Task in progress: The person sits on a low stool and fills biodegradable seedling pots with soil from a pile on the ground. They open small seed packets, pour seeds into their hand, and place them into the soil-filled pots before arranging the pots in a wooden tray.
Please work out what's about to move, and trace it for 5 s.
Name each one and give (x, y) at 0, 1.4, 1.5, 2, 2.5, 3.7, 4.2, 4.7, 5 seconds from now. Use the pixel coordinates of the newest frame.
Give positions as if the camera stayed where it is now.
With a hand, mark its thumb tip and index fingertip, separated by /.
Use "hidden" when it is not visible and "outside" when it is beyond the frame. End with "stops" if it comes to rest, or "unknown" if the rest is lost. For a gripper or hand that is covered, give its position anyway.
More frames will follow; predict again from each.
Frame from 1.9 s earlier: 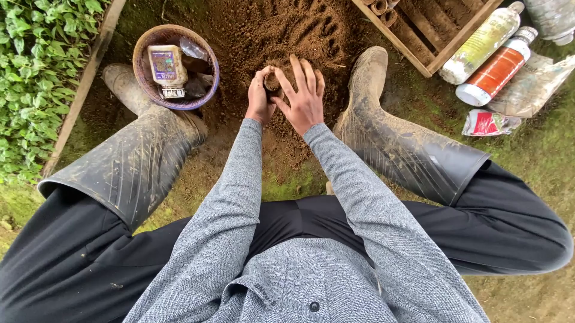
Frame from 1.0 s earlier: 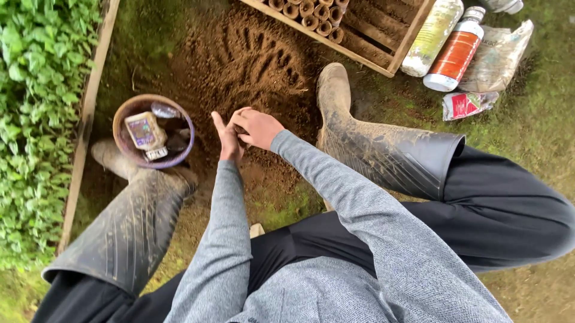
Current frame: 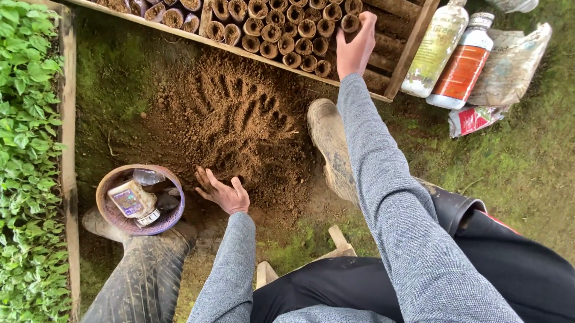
small soil-filled plastic seedling pot: (350, 24) (336, 9) stops
small soil-filled plastic seedling pot: hidden hidden hidden hidden hidden hidden (148, 205) (140, 222) (153, 218)
left hand: (232, 176)/(208, 167) (229, 181)/(206, 172) (222, 183)/(207, 171) (178, 211)/(211, 178) (208, 201)/(216, 197) (133, 234)/(133, 227) (130, 237)/(127, 229) (138, 226)/(131, 216) (149, 222)/(138, 210)
right hand: (339, 29)/(358, 16) (322, 63)/(334, 51) (261, 112)/(261, 106) (248, 190)/(219, 191) (222, 182)/(199, 177) (164, 201)/(162, 192) (152, 198)/(158, 195) (145, 217)/(149, 215) (155, 207)/(147, 196)

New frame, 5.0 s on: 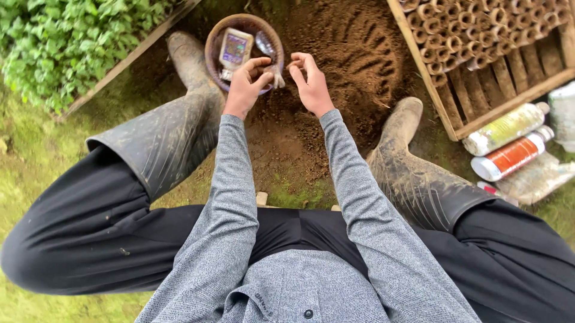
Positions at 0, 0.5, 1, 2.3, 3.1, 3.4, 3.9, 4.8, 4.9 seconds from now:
small soil-filled plastic seedling pot: (277, 76) (334, 102) (341, 99) (328, 102) (332, 103) (330, 104) (331, 102) (327, 99) (325, 97)
left hand: (271, 76)/(270, 61) (323, 95)/(323, 67) (333, 102)/(334, 99) (320, 98)/(324, 94) (314, 91)/(317, 77) (316, 84)/(320, 84) (316, 85)/(321, 81) (328, 99)/(325, 80) (326, 94)/(322, 75)
right hand: (294, 69)/(292, 56) (342, 101)/(342, 101) (351, 100)/(350, 103) (340, 109)/(339, 106) (343, 104)/(339, 105) (341, 105)/(338, 106) (341, 104)/(340, 103) (319, 100)/(320, 99) (313, 107)/(316, 91)

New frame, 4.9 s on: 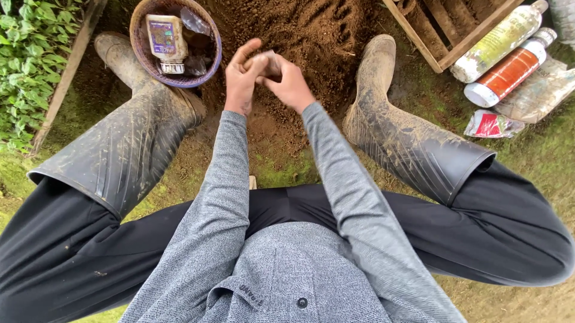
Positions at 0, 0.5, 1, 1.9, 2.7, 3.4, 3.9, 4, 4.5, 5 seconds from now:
small soil-filled plastic seedling pot: (269, 65) (234, 50) (235, 59) (275, 74) (273, 73) (261, 80) (270, 77) (269, 77) (259, 89) (276, 77)
left hand: (267, 61)/(258, 41) (212, 42)/(199, 18) (206, 45)/(202, 23) (281, 89)/(268, 92) (279, 83)/(279, 78) (268, 97)/(259, 103) (279, 91)/(271, 89) (279, 91)/(274, 90) (269, 103)/(263, 109) (280, 86)/(275, 93)
right hand: (259, 80)/(256, 61) (280, 121)/(258, 108) (282, 71)/(275, 73) (287, 78)/(273, 62) (289, 74)/(266, 51) (277, 68)/(272, 66) (279, 82)/(262, 60) (281, 84)/(259, 57) (281, 99)/(269, 74) (287, 80)/(270, 60)

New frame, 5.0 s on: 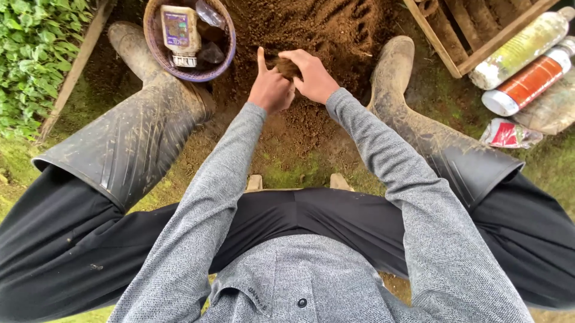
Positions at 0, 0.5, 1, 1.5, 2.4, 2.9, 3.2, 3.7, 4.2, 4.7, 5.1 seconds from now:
small soil-filled plastic seedling pot: (285, 73) (277, 73) (268, 79) (281, 76) (276, 82) (271, 83) (263, 89) (282, 79) (281, 84) (267, 84) (274, 81)
left hand: (289, 82)/(283, 89) (281, 87)/(276, 96) (273, 95)/(270, 102) (286, 91)/(282, 85) (281, 98)/(276, 102) (279, 98)/(274, 103) (270, 104)/(265, 107) (283, 93)/(277, 100) (282, 96)/(277, 96) (272, 102)/(274, 102) (278, 97)/(278, 97)
right hand: (297, 76)/(281, 54) (298, 67)/(276, 46) (286, 81)/(276, 70) (294, 83)/(273, 57) (288, 86)/(269, 61) (274, 67)/(263, 57) (283, 97)/(276, 78) (293, 83)/(282, 65) (287, 85)/(268, 62) (288, 88)/(279, 76) (285, 85)/(266, 61)

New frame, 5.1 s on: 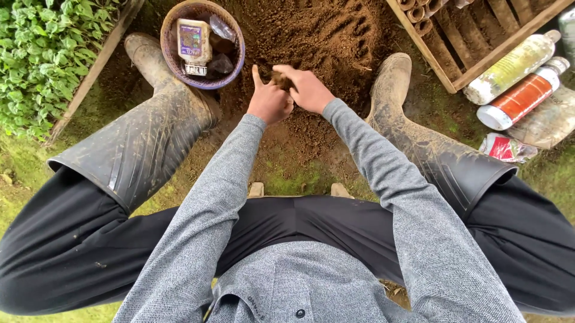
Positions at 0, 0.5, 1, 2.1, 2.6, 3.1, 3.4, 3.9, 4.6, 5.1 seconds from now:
small soil-filled plastic seedling pot: (280, 85) (286, 85) (287, 82) (253, 77) (280, 71) (278, 73) (277, 75) (278, 75) (270, 72) (278, 66)
left hand: (284, 101)/(283, 101) (279, 88)/(290, 88) (271, 61)/(296, 68) (243, 57)/(254, 69) (270, 58)/(282, 58) (278, 59)/(285, 66) (275, 61)/(282, 66) (272, 59)/(283, 60) (263, 56)/(270, 63) (274, 51)/(284, 59)
right hand: (292, 88)/(274, 65) (298, 84)/(291, 67) (285, 85)/(283, 73) (291, 87)/(284, 85) (275, 80)/(282, 52) (274, 86)/(274, 65) (274, 86)/(275, 63) (274, 86)/(270, 65) (296, 78)/(286, 72) (275, 77)/(275, 54)

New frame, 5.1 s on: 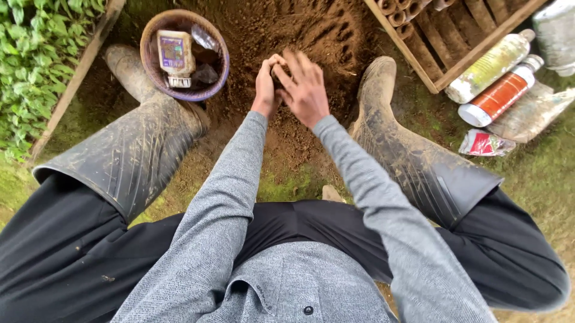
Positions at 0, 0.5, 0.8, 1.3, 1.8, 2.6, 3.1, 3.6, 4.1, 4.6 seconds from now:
small soil-filled plastic seedling pot: (279, 75) (278, 75) (282, 78) (284, 82) (273, 83) (281, 75) (286, 77) (282, 87) (400, 36) (453, 9)
left hand: (275, 61)/(284, 68) (273, 60)/(280, 68) (275, 63)/(281, 70) (278, 66)/(284, 73) (267, 67)/(274, 73) (275, 63)/(285, 66) (280, 62)/(288, 67) (275, 58)/(295, 70) (293, 59)/(302, 54) (295, 80)/(275, 56)
right hand: (276, 86)/(276, 64) (276, 90)/(282, 67) (279, 91)/(279, 68) (279, 90)/(274, 75) (319, 80)/(316, 66) (295, 87)/(283, 67) (292, 85)/(280, 66) (282, 98)/(277, 72) (392, 36)/(398, 31) (441, 8)/outside

